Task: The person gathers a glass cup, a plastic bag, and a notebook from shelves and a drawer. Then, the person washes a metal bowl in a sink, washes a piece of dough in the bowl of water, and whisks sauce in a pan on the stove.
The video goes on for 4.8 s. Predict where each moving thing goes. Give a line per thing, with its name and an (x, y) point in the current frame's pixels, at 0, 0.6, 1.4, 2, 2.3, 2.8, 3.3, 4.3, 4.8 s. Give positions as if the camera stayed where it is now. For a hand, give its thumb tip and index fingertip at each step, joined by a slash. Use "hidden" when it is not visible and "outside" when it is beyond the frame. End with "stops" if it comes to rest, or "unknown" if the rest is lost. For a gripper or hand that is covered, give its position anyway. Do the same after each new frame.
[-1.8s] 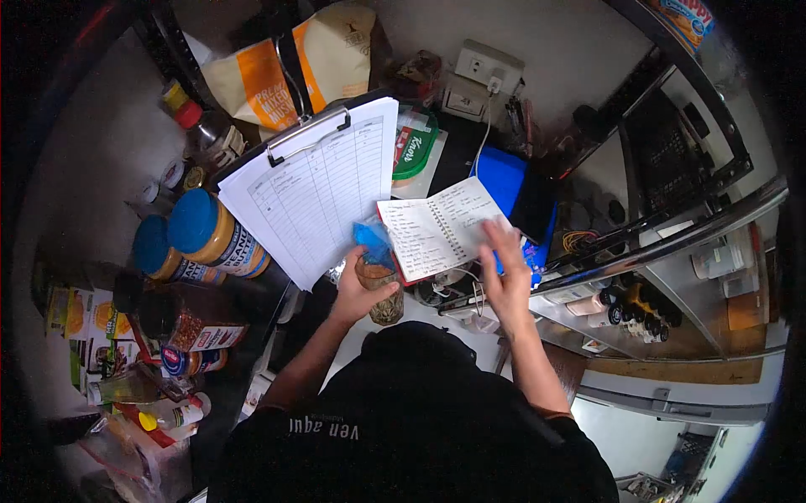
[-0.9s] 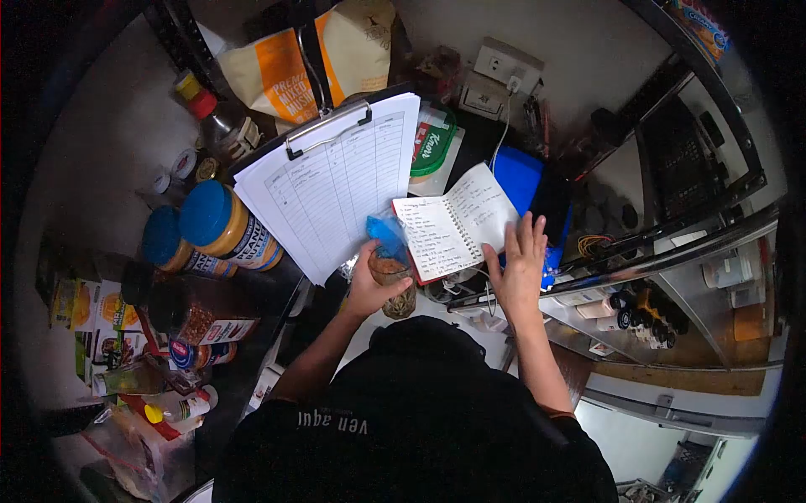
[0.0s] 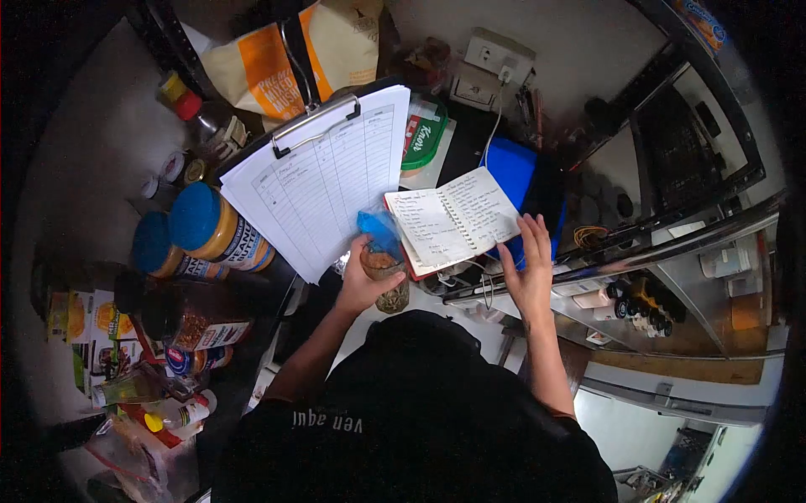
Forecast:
patterned glass cup: (385, 277) (385, 275) (412, 277) (498, 352) (570, 451) (622, 498) (664, 487) (703, 455) (711, 452)
blue plastic bag: (378, 230) (377, 229) (442, 230) (551, 341) (594, 461) outside (663, 497) (702, 462) (709, 457)
red spiral notebook: (453, 223) (454, 224) (482, 200) (476, 169) (476, 169) hidden hidden hidden hidden
left hand: (400, 277)/(372, 237) (399, 274)/(374, 235) (434, 301)/(407, 234) (494, 385)/(524, 313) (551, 467)/(592, 434) outside/(634, 490) (658, 493)/(669, 484) (700, 458)/(705, 455) (709, 454)/(712, 451)
right hand: (506, 247)/(522, 220) (526, 232)/(536, 217) (496, 242)/(492, 227) (531, 386)/(595, 330) (606, 471)/(617, 464) outside outside (699, 467)/(701, 466) (707, 462)/(708, 460)

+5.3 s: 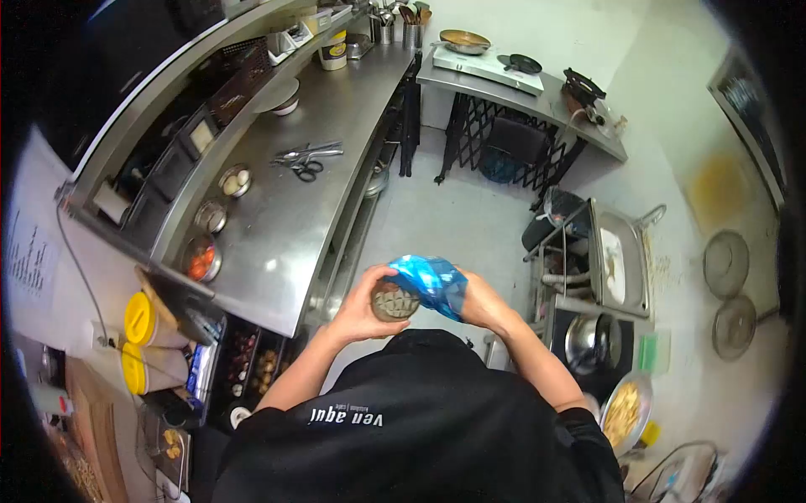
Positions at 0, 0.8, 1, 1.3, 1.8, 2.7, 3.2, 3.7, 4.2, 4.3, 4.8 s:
patterned glass cup: (394, 301) (402, 83) (371, 73) (350, 81) (350, 90) hidden hidden hidden hidden hidden hidden
blue plastic bag: (431, 282) (412, 69) (388, 70) (361, 60) (359, 82) hidden hidden hidden hidden hidden hidden
large steel mixing bowl: (499, 427) (499, 427) (499, 427) (499, 427) (499, 427) (499, 427) (499, 427) (496, 429) (469, 421) (460, 427) (426, 432)
left hand: (405, 320)/(393, 268) (414, 89)/(384, 71) (383, 77)/(355, 65) (359, 84)/(340, 75) (362, 95)/(339, 94) (478, 379)/(477, 373) (499, 429)/(493, 412) (509, 422)/(503, 415) (486, 413)/(486, 414) (485, 413)/(485, 413) (502, 411)/(501, 411)
right hand: (433, 293)/(431, 274) (421, 67)/(416, 65) (397, 64)/(398, 65) (370, 58)/(367, 55) (365, 72)/(372, 67) (475, 275)/(469, 285) (462, 414)/(460, 415) (481, 429)/(472, 435) (452, 422)/(450, 422) (439, 427)/(438, 429) (406, 423)/(406, 420)

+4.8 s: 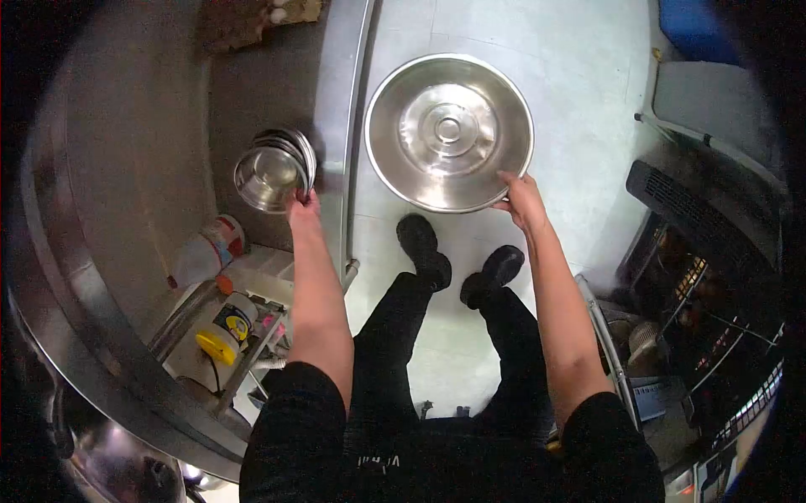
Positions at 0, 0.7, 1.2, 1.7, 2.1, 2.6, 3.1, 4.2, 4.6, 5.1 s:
large steel mixing bowl: (448, 133) (712, 376) hidden (172, 483) (202, 444) (209, 445) (206, 446) (178, 479) (171, 495) (183, 471)
left hand: (289, 182)/(291, 180) (477, 472)/(471, 447) (287, 484)/(282, 474) (220, 465)/(214, 461) (194, 435)/(192, 433) (205, 450)/(192, 443) (205, 441)/(192, 431) (197, 432)/(197, 429) (208, 436)/(202, 431) (178, 438)/(177, 428)
right hand: (502, 172)/(498, 170) (736, 435)/(741, 396) unknown

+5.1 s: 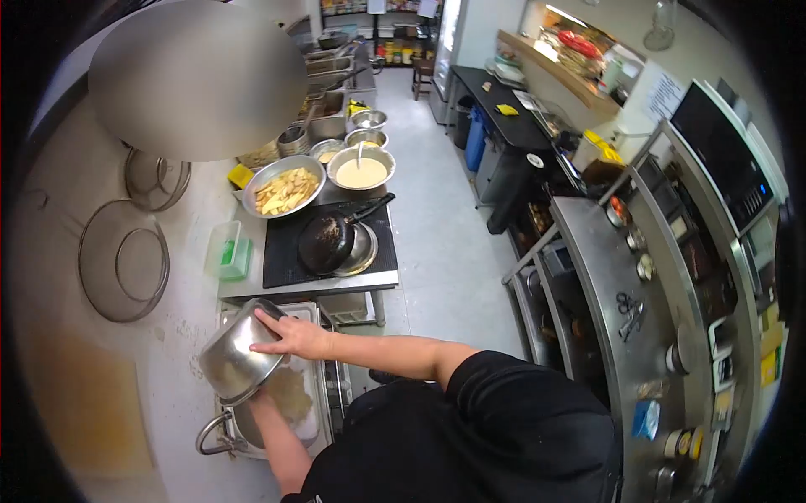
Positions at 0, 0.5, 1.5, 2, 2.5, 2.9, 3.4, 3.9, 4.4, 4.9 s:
large steel mixing bowl: (242, 351) (272, 347) (654, 342) (658, 330) (659, 339) (659, 339) (659, 339) (659, 339) (659, 339) hidden
left hand: (228, 368)/(240, 349) (242, 369)/(257, 352) (647, 337)/(634, 332) (642, 331)/(642, 329) (644, 328)/(639, 330) (513, 291)/(506, 289) (476, 329)/(469, 332) (427, 265)/(422, 269) (440, 165)/(436, 166) (460, 77)/(460, 75)
right hand: (283, 343)/(252, 350) (325, 340)/(293, 344) (655, 374)/(656, 372) (570, 466)/(562, 469) (560, 466)/(549, 468) (555, 445)/(545, 449) (597, 359)/(591, 368) (556, 296)/(554, 307) (522, 148)/(524, 155) (474, 40)/(478, 42)

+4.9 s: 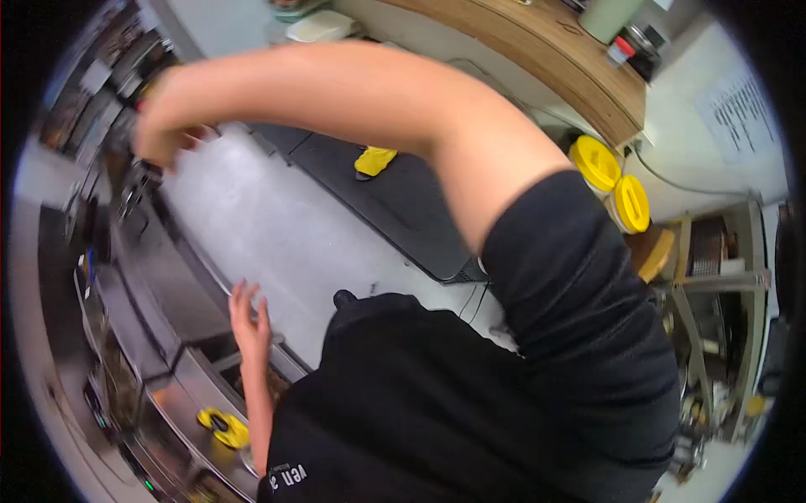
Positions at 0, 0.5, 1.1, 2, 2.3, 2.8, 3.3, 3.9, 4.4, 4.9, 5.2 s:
left hand: (262, 300)/(256, 287) (269, 94)/(274, 88) (291, 86)/(298, 93) (279, 36)/(287, 26) outside outside outside outside stops
right hand: (174, 176)/(192, 145) (243, 46)/(240, 44) (281, 101)/(284, 102) outside outside outside outside outside outside outside outside

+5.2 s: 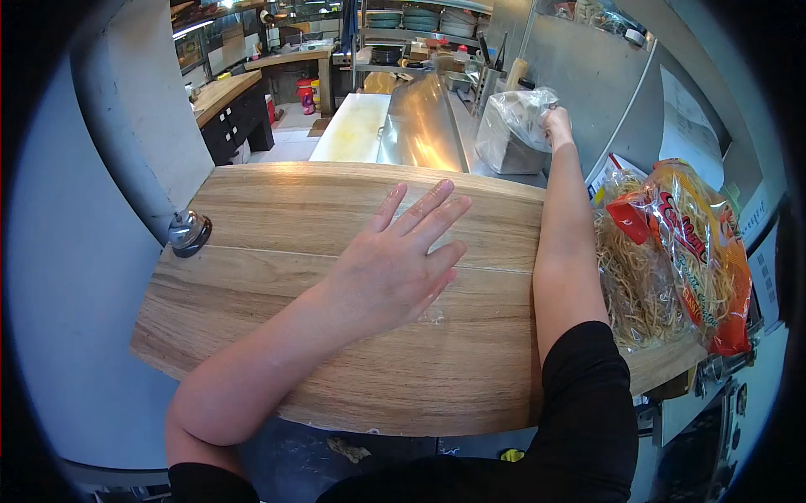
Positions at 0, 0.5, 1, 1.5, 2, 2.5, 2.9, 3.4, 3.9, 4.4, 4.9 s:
patterned glass cup: hidden hidden hidden hidden (721, 373) (721, 373) (721, 373) (726, 372) (732, 364) stops
large steel mixing bowl: hidden hidden hidden (713, 362) (713, 362) (713, 362) (713, 362) (713, 362) (713, 362) (713, 362) (725, 375)
paper napkin: hidden (574, 68) hidden hidden (688, 492) (692, 490) (722, 441) (727, 420) (736, 392) (737, 362) (720, 367)
left hand: (448, 276)/(456, 251) (427, 218)/(430, 159) outside unknown
right hand: (538, 111)/(539, 114) (563, 57)/(569, 63) unknown

